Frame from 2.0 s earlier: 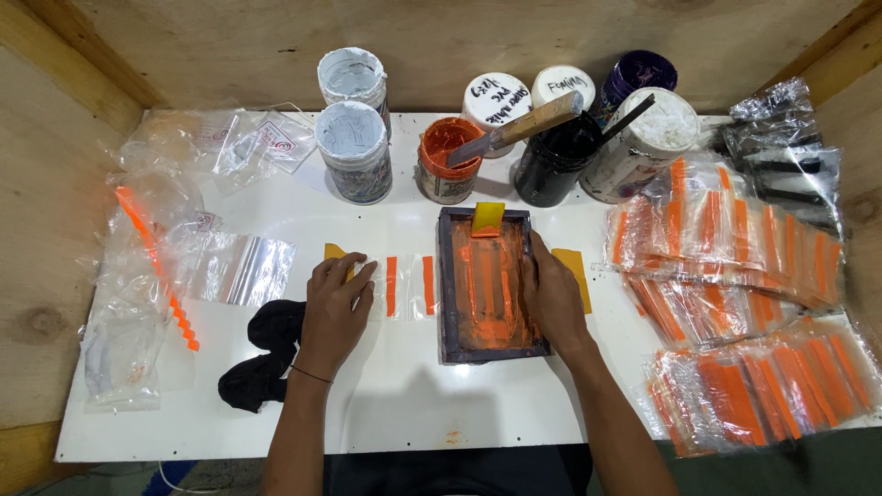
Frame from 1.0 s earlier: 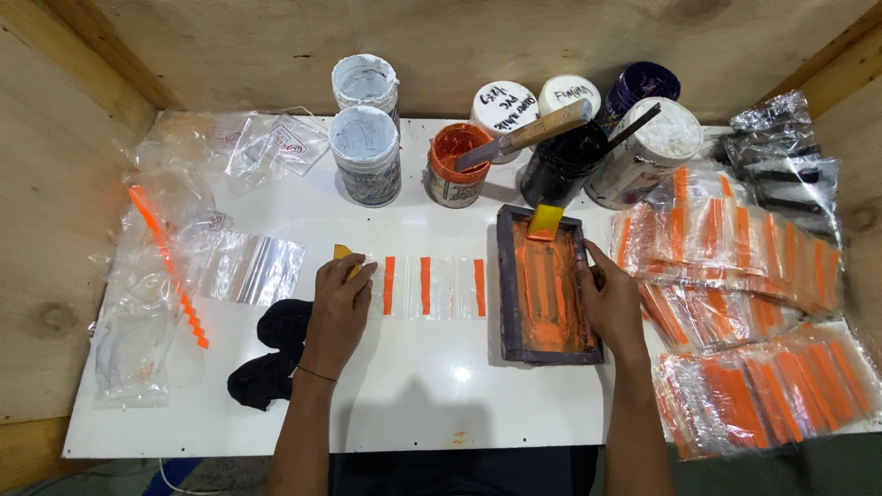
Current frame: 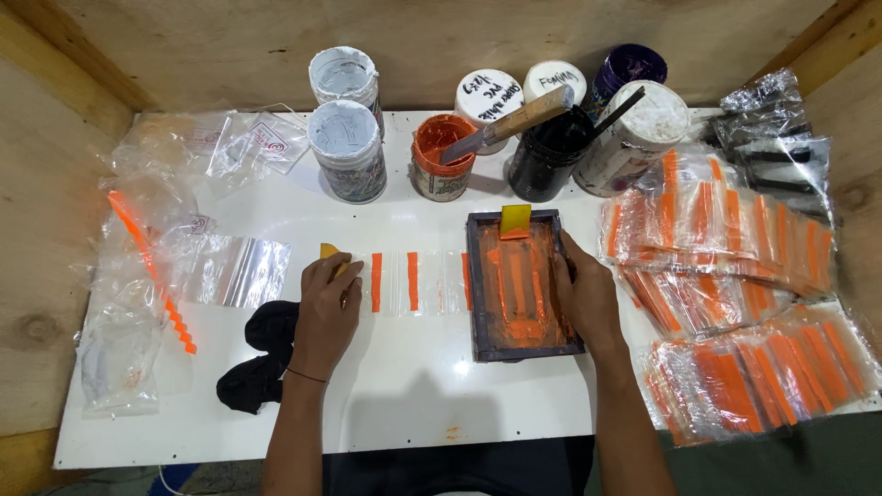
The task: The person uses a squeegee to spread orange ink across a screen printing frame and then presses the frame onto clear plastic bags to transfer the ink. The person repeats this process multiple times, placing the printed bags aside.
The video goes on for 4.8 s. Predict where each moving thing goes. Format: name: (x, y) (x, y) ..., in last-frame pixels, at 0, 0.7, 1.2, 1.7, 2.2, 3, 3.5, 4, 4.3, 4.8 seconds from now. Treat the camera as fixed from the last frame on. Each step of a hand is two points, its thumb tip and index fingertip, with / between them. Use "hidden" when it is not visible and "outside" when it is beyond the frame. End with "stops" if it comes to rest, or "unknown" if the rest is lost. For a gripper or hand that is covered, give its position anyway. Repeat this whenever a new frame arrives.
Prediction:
small yellow squeegee: (515, 222) (513, 220) (513, 220) (513, 220) (511, 219) (512, 235) (511, 254) (515, 281) (515, 293) (518, 315)
left hand: (358, 282)/(361, 264) (342, 280)/(353, 258) (344, 280)/(354, 258) (350, 275)/(356, 255) (522, 354)/(535, 340) (543, 352)/(558, 345) (547, 350)/(558, 345) (549, 351)/(558, 348) stops
right hand: (558, 256)/(561, 233) (555, 254)/(560, 231) (555, 253)/(561, 230) (565, 242)/(574, 227) (526, 218)/(516, 194) (522, 241)/(510, 240) (541, 265)/(518, 253) (545, 297)/(520, 284) (538, 318)/(519, 296) (541, 333)/(527, 331)

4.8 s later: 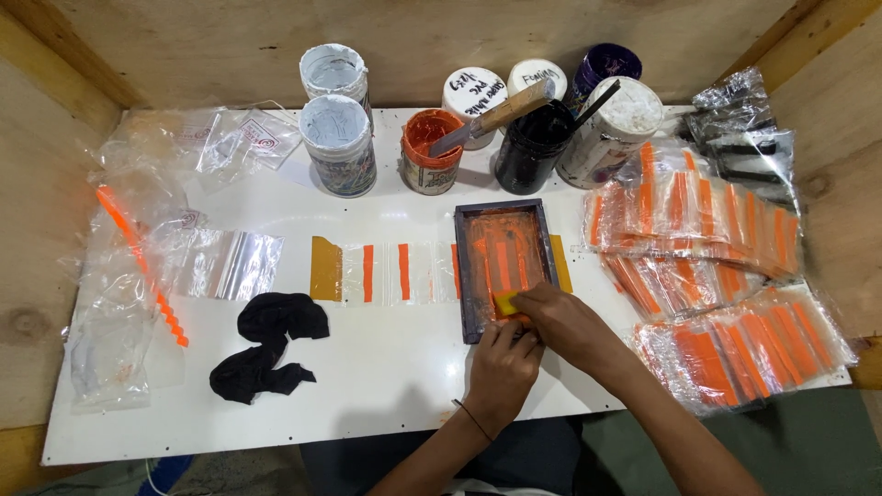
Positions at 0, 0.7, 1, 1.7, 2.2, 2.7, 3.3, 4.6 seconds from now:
small yellow squeegee: (507, 303) (515, 259) (505, 216) (501, 212) (501, 212) (501, 212) (505, 209) (509, 207)
left hand: (533, 335)/(541, 334) (529, 334)/(541, 335) (530, 335)/(541, 331) (529, 341)/(544, 327) (356, 260)/(362, 248) (346, 262)/(352, 248) stops
right hand: (530, 320)/(517, 317) (529, 261)/(523, 265) (519, 213)/(507, 218) (543, 228)/(548, 210) (540, 235)/(546, 216) stops

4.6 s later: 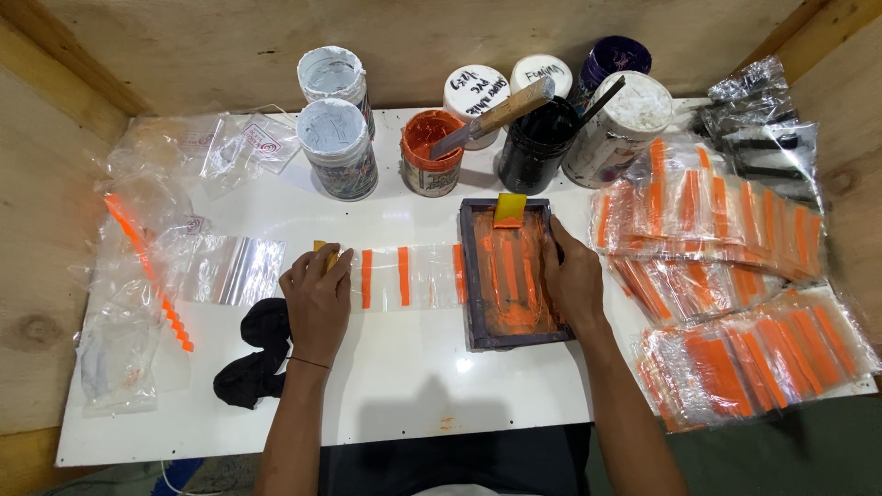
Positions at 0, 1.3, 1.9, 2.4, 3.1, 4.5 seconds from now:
dark wooden screen printing frame: (514, 273) (515, 273) (515, 271) (515, 272) (457, 367) (455, 378)
small yellow squeegee: (510, 209) (511, 209) (511, 208) (512, 209) (390, 357) (389, 376)
left hand: (347, 270)/(352, 252) (346, 270)/(352, 252) (346, 269)/(351, 252) (346, 269)/(351, 252) (345, 269)/(350, 252) (341, 267)/(331, 248)
right hand: (546, 238)/(550, 219) (549, 239)/(552, 218) (549, 239)/(552, 218) (549, 238)/(552, 218) (431, 316)/(401, 304) (523, 249)/(519, 246)

